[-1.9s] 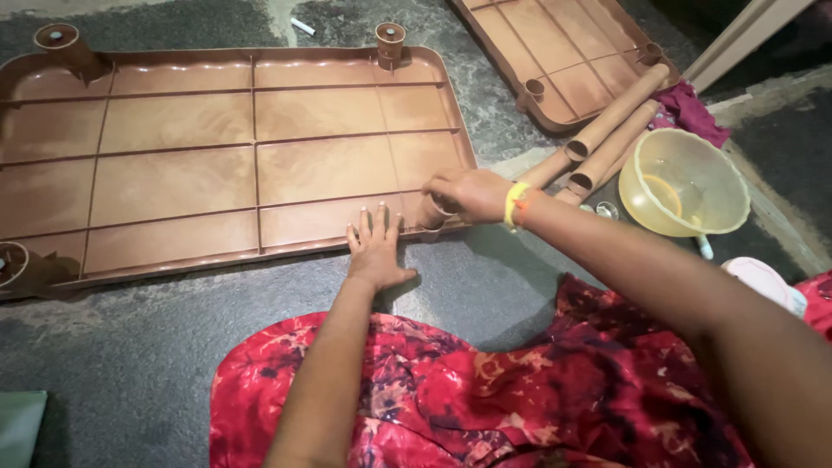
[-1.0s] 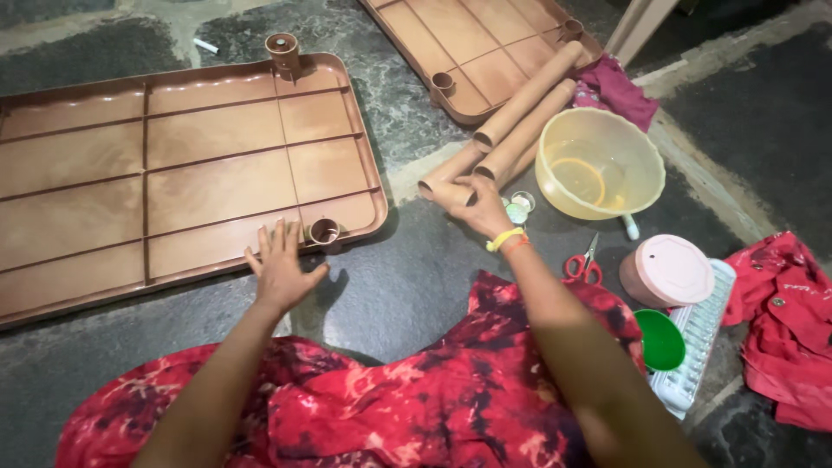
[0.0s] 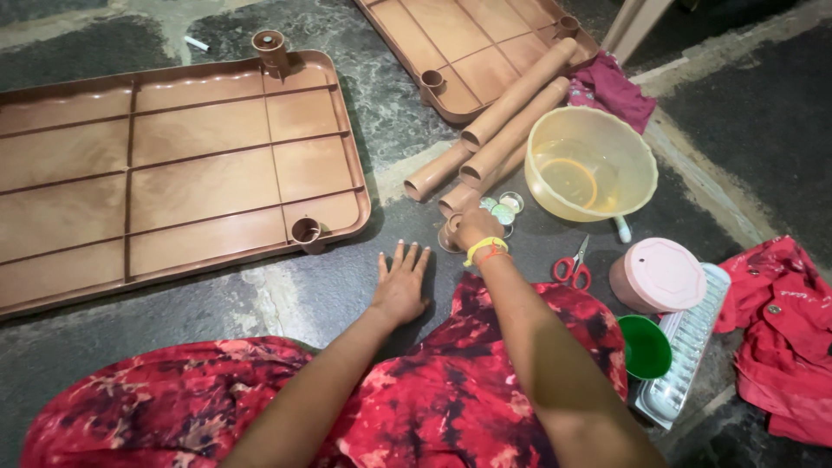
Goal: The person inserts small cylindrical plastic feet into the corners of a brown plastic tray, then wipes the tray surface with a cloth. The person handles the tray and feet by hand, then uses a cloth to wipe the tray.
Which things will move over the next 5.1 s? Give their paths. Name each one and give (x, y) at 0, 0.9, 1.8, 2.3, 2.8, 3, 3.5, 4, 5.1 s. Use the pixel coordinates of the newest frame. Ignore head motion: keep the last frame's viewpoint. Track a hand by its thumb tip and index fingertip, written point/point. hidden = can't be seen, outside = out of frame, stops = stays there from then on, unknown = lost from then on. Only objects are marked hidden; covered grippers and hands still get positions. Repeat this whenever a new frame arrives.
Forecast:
brown plastic tray: (129, 169) (128, 170) (128, 146) (192, 108) (151, 130) (141, 131) (128, 124) (135, 125) (192, 131)
left hand: (427, 304)/(426, 248) (252, 240)/(178, 269) (193, 216)/(153, 250) (147, 201)/(124, 219) (273, 256)/(251, 213) (272, 251)/(262, 226) (300, 276)/(288, 228) (282, 280)/(304, 243) (304, 291)/(282, 252)
right hand: (452, 228)/(474, 205) (335, 176)/(345, 140) (369, 162)/(378, 169) (388, 220)/(393, 234) (300, 269)/(297, 273) (267, 290)/(258, 298) (350, 174)/(365, 168) (381, 170)/(387, 167) (362, 227)/(376, 239)

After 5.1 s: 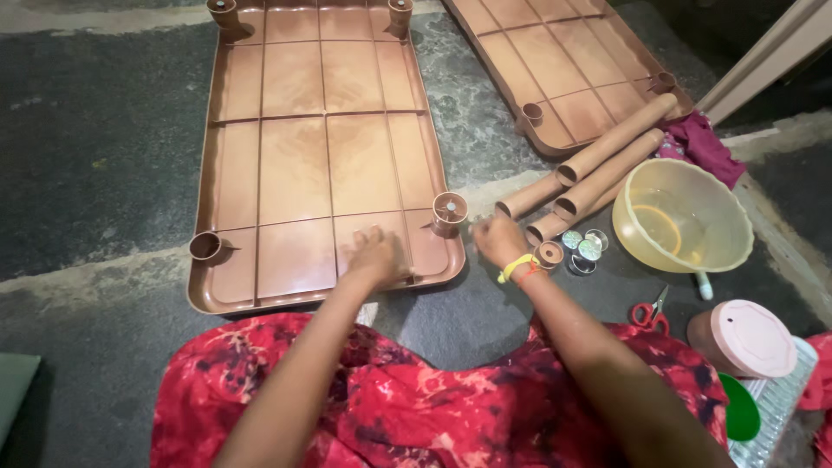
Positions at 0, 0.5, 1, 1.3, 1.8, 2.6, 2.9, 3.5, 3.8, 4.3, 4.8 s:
left hand: (415, 275)/(394, 237) (442, 279)/(405, 217) (441, 282)/(404, 217) (439, 282)/(405, 218) (440, 279)/(403, 216) (443, 280)/(402, 219) (442, 267)/(404, 216) (467, 219)/(455, 175) (462, 211)/(449, 178) (465, 207)/(452, 178) (458, 209)/(446, 201)
right hand: (472, 226)/(479, 239) (425, 216)/(465, 175) (428, 220)/(444, 188) (430, 225)/(447, 198) (429, 209)/(455, 183) (433, 222)/(458, 182) (446, 235)/(449, 247) (447, 246)/(446, 251) (450, 248)/(446, 254) (443, 244)/(444, 251) (443, 243)/(444, 252)

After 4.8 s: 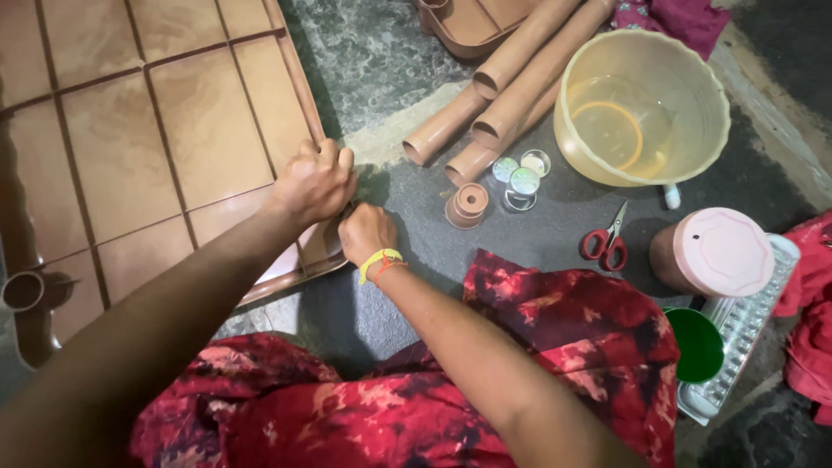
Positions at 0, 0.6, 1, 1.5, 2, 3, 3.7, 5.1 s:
left hand: (352, 175)/(334, 167) (342, 202)/(326, 165) (351, 186)/(315, 169) (340, 191)/(326, 167) (345, 204)/(347, 157) (347, 194)/(331, 172) (350, 191)/(340, 158) (341, 217)/(272, 142)
right hand: (348, 218)/(354, 226) (349, 210)/(352, 220) (341, 212)/(348, 223) (349, 211)/(353, 221) (349, 213)/(353, 223) (345, 214)/(351, 226) (346, 212)/(350, 224) (348, 213)/(360, 210)

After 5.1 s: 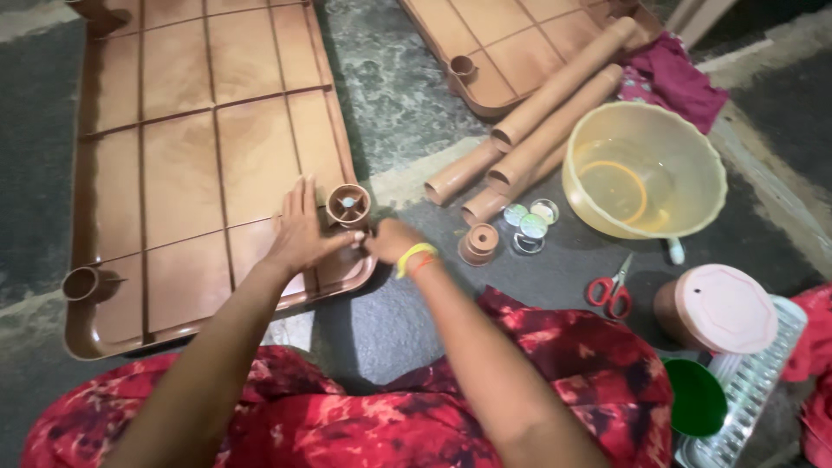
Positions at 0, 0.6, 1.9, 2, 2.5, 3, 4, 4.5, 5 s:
left hand: (358, 242)/(305, 176) (354, 285)/(300, 206) (355, 282)/(298, 206) (354, 283)/(297, 207) (342, 291)/(298, 206) (343, 289)/(298, 206) (342, 291)/(298, 207) (345, 281)/(297, 204) (328, 180)/(343, 168)
right hand: (364, 240)/(375, 240) (328, 219)/(362, 178) (331, 215)/(362, 207) (330, 215)/(360, 207) (328, 217)/(370, 194) (331, 203)/(348, 183) (330, 217)/(347, 188) (346, 229)/(371, 186) (369, 252)/(374, 256)

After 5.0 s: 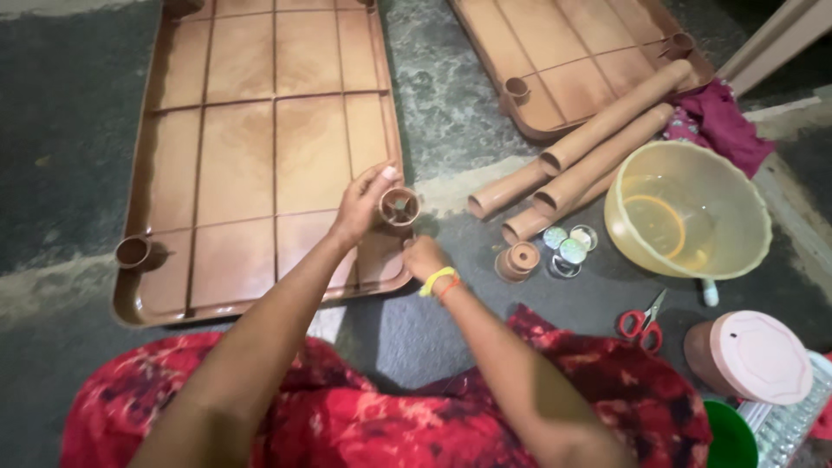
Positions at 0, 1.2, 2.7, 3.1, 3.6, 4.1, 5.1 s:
left hand: (387, 171)/(396, 162) (380, 144)/(407, 176) (372, 140)/(399, 174) (373, 143)/(412, 167) (389, 150)/(403, 181) (360, 184)/(368, 180) (391, 285)/(349, 210)
right hand: (404, 248)/(407, 253) (397, 241)/(400, 240) (400, 238)/(401, 243) (397, 238)/(400, 242) (402, 244)/(403, 246) (402, 233)/(407, 234) (387, 223)/(413, 200)

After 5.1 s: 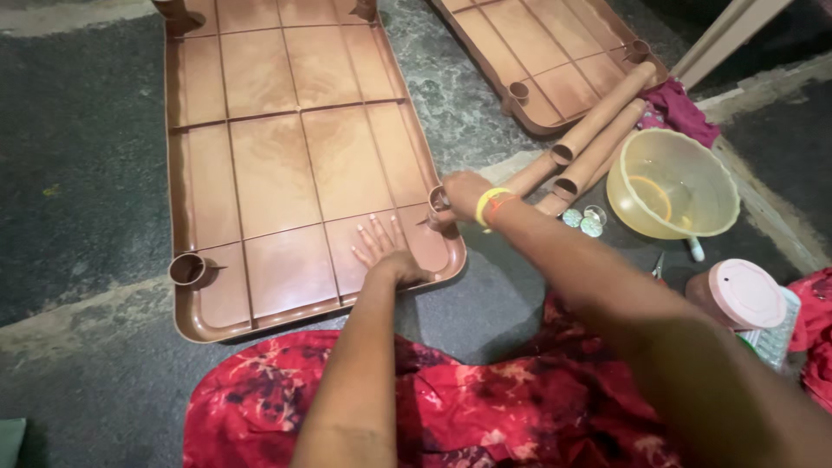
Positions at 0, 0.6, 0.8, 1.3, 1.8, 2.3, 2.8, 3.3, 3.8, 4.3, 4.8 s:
brown plastic tray: (300, 110) (300, 110) (300, 110) (300, 110) (300, 110) (300, 110) (300, 110) (300, 110) (300, 108) (289, 101) (331, 69)
small brown cylindrical plastic foot: (442, 203) (442, 207) (440, 210) (445, 208) (433, 181) (606, 188) (585, 208) (592, 219) stops
left hand: (440, 281)/(389, 216) (444, 275)/(388, 216) (446, 277)/(389, 217) (445, 276)/(388, 217) (445, 275)/(390, 216) (439, 269)/(384, 215) (430, 272)/(384, 218) (424, 275)/(388, 222) (410, 310)/(400, 237) (391, 282)/(416, 234) (347, 276)/(319, 170)
right hand: (432, 223)/(451, 202) (436, 230)/(448, 198) (447, 209)/(425, 198) (456, 222)/(438, 194) (440, 195)/(429, 164) (588, 194)/(620, 180) (573, 216)/(602, 195) (547, 218)/(561, 188) (415, 192)/(432, 173) (424, 166)/(432, 175) (435, 151)/(442, 158)

